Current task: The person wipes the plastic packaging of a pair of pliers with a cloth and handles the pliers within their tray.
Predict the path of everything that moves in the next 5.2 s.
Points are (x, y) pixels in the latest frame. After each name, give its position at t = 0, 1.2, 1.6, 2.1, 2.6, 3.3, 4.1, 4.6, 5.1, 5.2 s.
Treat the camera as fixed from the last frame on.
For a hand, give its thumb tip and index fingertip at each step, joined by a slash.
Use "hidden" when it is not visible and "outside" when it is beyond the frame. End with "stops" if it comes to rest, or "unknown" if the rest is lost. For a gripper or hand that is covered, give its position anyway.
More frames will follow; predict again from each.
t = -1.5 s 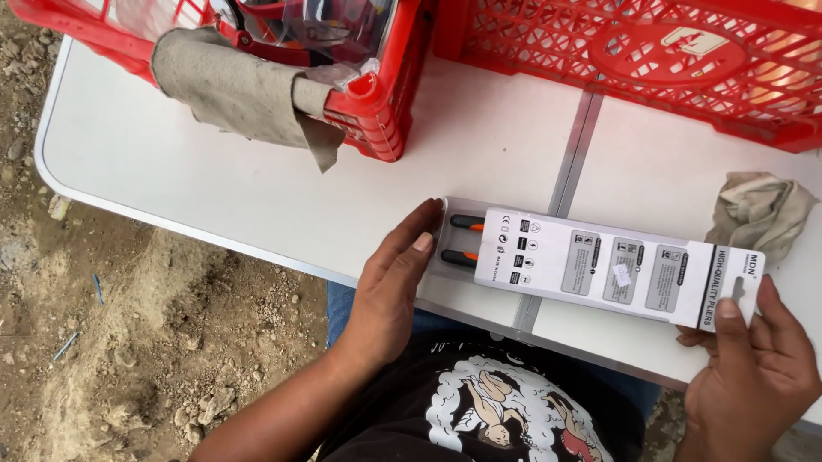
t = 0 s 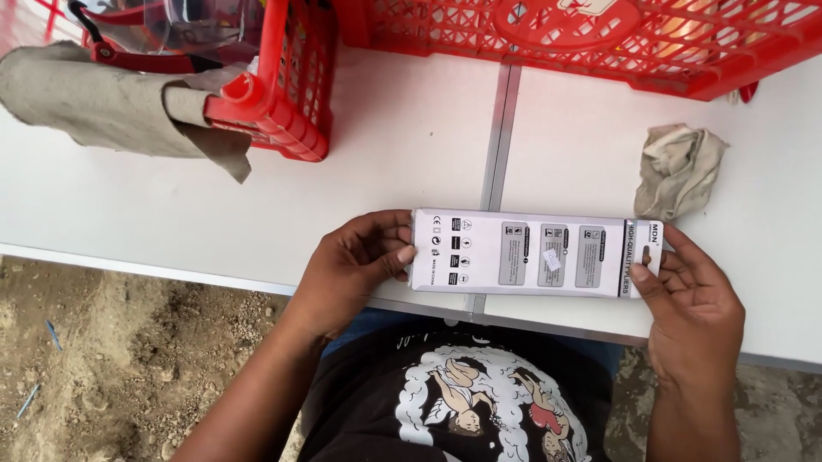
green blister pack of orange-handled pliers: (537, 254) (555, 258) (546, 259) (532, 257) (511, 251) (510, 254) (546, 243) (499, 245) stops
crumpled off-white cloth: (678, 169) (678, 169) (678, 169) (678, 169) (678, 169) (678, 169) (678, 169) (664, 166) (555, 166) (556, 142)
left hand: (412, 254)/(417, 222) (416, 249)/(414, 215) (423, 245)/(405, 189) (417, 239)/(407, 189) (383, 225)/(372, 177) (475, 301)/(475, 203) (512, 326)/(531, 313) (511, 302)/(518, 286) stops
right hand: (633, 268)/(669, 229) (651, 278)/(701, 244) (643, 299)/(692, 242) (630, 299)/(666, 240) (656, 286)/(668, 238) (537, 302)/(545, 238) (581, 233)/(602, 173) (661, 205)/(674, 156) (552, 183)/(552, 155) (553, 161)/(553, 130)

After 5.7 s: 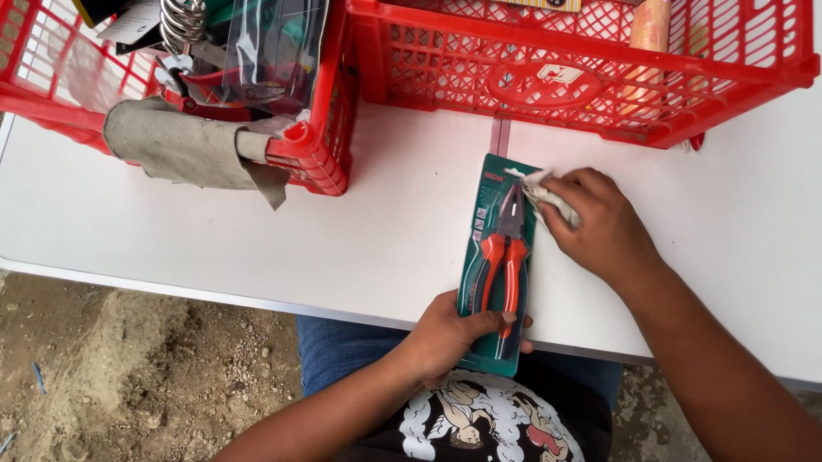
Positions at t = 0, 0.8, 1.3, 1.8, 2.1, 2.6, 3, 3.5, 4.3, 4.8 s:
green blister pack of orange-handled pliers: (501, 264) (497, 261) (495, 255) (495, 249) (496, 254) (539, 229) (562, 35) (534, 77) (551, 80) (549, 83)
crumpled off-white cloth: (548, 198) (514, 205) (501, 182) (517, 181) (534, 169) (588, 205) (614, 138) (554, 137) (569, 120) (545, 156)
left hand: (513, 311)/(516, 304) (512, 306)/(516, 292) (525, 299)/(515, 293) (510, 295)/(512, 280) (511, 300)/(514, 283) (526, 323)/(534, 296) (584, 176)/(574, 147) (529, 192)/(525, 168) stops
right hand: (543, 208)/(540, 181) (510, 223)/(503, 194) (502, 203)/(501, 184) (523, 194)/(532, 179) (539, 169)/(542, 158) (565, 177)/(563, 151) (653, 137)/(651, 116) (536, 168)/(533, 150) (532, 156)/(560, 118) (527, 177)/(532, 150)

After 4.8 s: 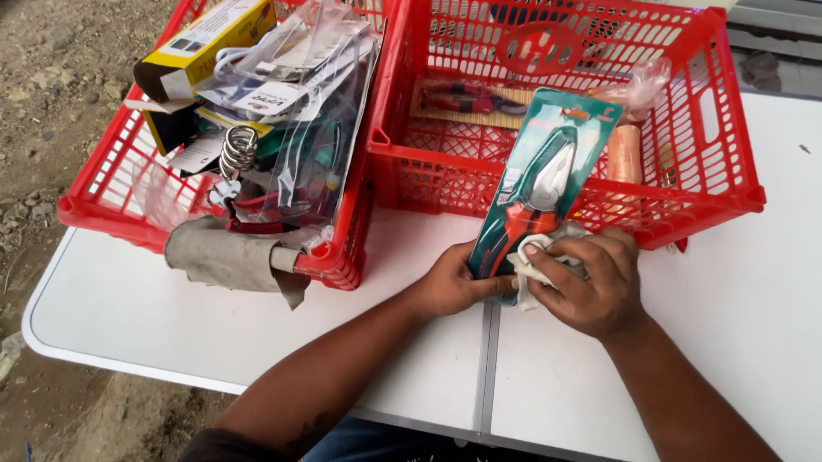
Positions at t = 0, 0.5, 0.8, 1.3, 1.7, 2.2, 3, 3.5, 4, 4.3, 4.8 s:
green blister pack of orange-handled pliers: (539, 196) (533, 198) (529, 194) (533, 202) (532, 198) (535, 206) (540, 215) stops
crumpled off-white cloth: (539, 261) (523, 281) (538, 266) (551, 263) (551, 257) (549, 265) (527, 292) (544, 279) (531, 280) (536, 284) (550, 270)
left hand: (524, 288)/(521, 268) (524, 288)/(517, 269) (527, 284)/(519, 267) (528, 291)/(522, 273) (529, 291)/(522, 273) (527, 295)/(520, 275) (513, 303)/(515, 276) stops
right hand: (525, 278)/(528, 255) (523, 298)/(524, 272) (532, 280)/(530, 258) (542, 267)/(537, 252) (537, 277)/(534, 254) (538, 279)/(537, 252) (519, 304)/(521, 276) (534, 294)/(538, 262) (520, 291)/(529, 270) (525, 289)/(529, 269) (529, 281)/(540, 260)

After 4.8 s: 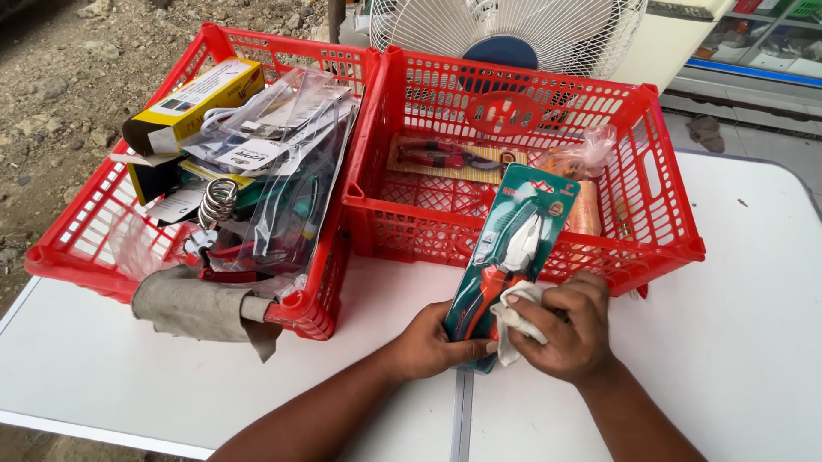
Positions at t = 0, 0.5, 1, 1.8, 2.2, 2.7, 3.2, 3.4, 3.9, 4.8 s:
green blister pack of orange-handled pliers: (507, 266) (508, 265) (511, 263) (512, 263) (512, 262) (516, 263) (538, 292) (538, 300) (542, 308) (542, 310)
crumpled off-white cloth: (520, 316) (515, 318) (505, 330) (503, 332) (526, 310) (524, 307) (563, 291) (540, 310) (576, 289) (597, 279)
left hand: (492, 349)/(497, 323) (491, 347)/(496, 321) (489, 348)/(492, 321) (494, 351)/(491, 331) (497, 350)/(494, 329) (500, 350)/(496, 330) (505, 373)/(493, 357) (506, 377)/(491, 362) (506, 382)/(494, 365) (504, 386)/(491, 369)
right hand: (501, 326)/(510, 305) (497, 327)/(507, 304) (495, 333)/(502, 310) (494, 344)/(500, 318) (510, 316)/(517, 301) (513, 307)/(522, 296) (559, 296)/(564, 274) (536, 320)/(539, 293) (568, 294)/(572, 271) (597, 274)/(600, 257)

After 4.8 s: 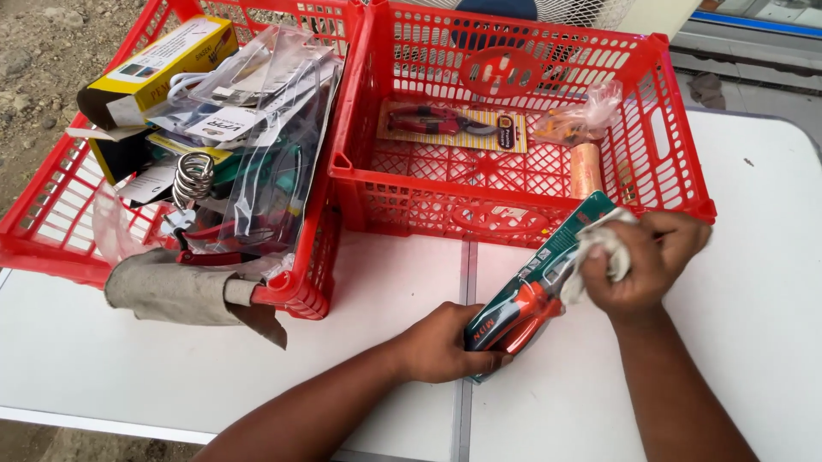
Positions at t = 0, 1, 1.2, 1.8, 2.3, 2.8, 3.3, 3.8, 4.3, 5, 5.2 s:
green blister pack of orange-handled pliers: (541, 284) (541, 284) (541, 285) (540, 286) (537, 285) (534, 272) (535, 270) (533, 271) (540, 266) (520, 263) (519, 261)
crumpled off-white cloth: (598, 250) (577, 269) (565, 282) (593, 252) (604, 254) (556, 282) (585, 253) (558, 276) (624, 247) (585, 261) (581, 255)
left hand: (504, 362)/(490, 345) (506, 363)/(493, 344) (506, 362)/(492, 345) (507, 362)/(496, 342) (506, 363)/(496, 344) (505, 355)/(499, 337) (505, 352)/(502, 334) (505, 361)/(503, 340) (504, 356)/(511, 334) stops
right hand: (599, 245)/(602, 227) (573, 281)/(572, 250) (560, 276)/(540, 270) (609, 233)/(593, 220) (602, 224)/(606, 230) (562, 273)/(572, 264) (574, 246)/(581, 245) (550, 273)/(550, 267) (620, 242)/(639, 231) (556, 250)/(570, 240) (564, 239)/(575, 229)

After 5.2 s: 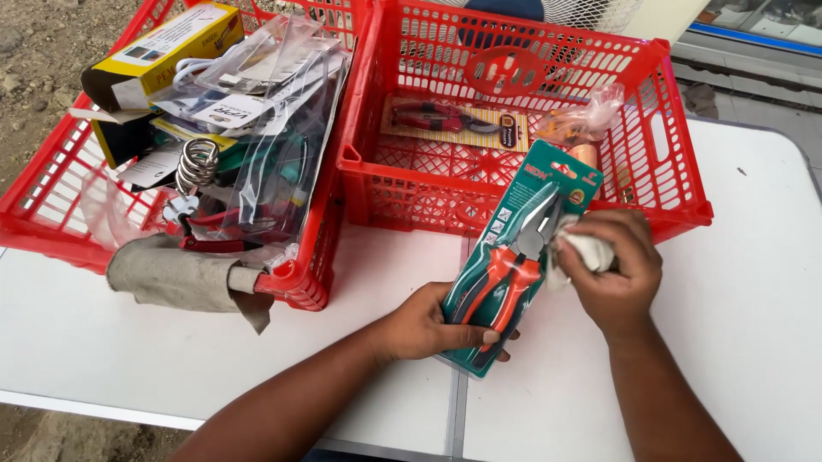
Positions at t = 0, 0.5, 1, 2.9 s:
green blister pack of orange-handled pliers: (519, 257) (519, 253) (516, 230) (689, 21)
crumpled off-white cloth: (579, 253) (576, 252) (558, 261) (533, 344)
left hand: (501, 352)/(510, 322) (499, 346)/(510, 319) (485, 320)/(480, 297) (504, 330)/(525, 319)
right hand: (564, 236)/(575, 227) (560, 226)/(569, 224) (546, 253)/(551, 234) (745, 40)/outside

